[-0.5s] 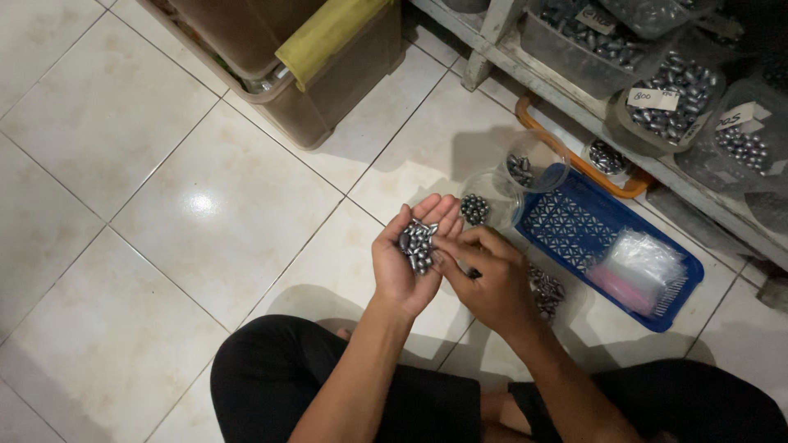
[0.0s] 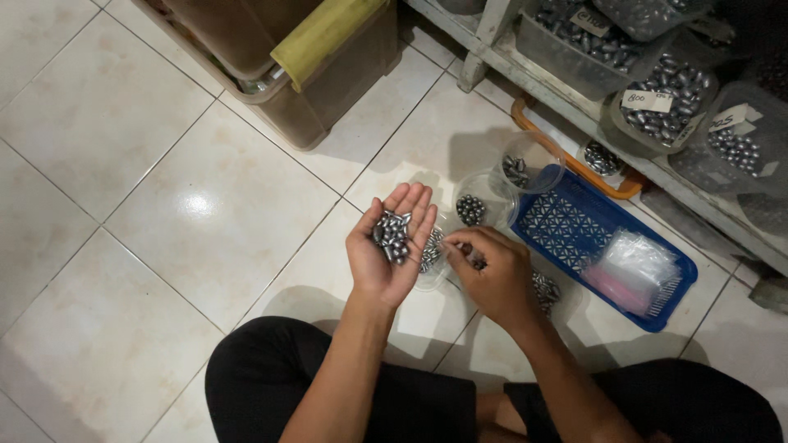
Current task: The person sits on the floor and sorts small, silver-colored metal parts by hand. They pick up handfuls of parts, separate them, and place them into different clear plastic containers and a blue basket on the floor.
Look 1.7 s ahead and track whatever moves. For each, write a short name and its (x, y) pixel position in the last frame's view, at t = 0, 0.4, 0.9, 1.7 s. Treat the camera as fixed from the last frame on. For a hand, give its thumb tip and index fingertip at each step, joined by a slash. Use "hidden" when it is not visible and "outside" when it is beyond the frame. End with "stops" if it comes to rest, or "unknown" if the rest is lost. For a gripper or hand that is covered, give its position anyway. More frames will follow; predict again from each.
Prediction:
handful of silver metal sinkers: (393, 235) (392, 236) (422, 251) (421, 252)
left hand: (377, 199)/(406, 187) (383, 203)/(405, 186) (421, 217)/(446, 200) (419, 221)/(445, 205)
right hand: (440, 244)/(443, 239) (440, 256)/(431, 250) (445, 243)/(440, 231) (444, 242)/(446, 238)

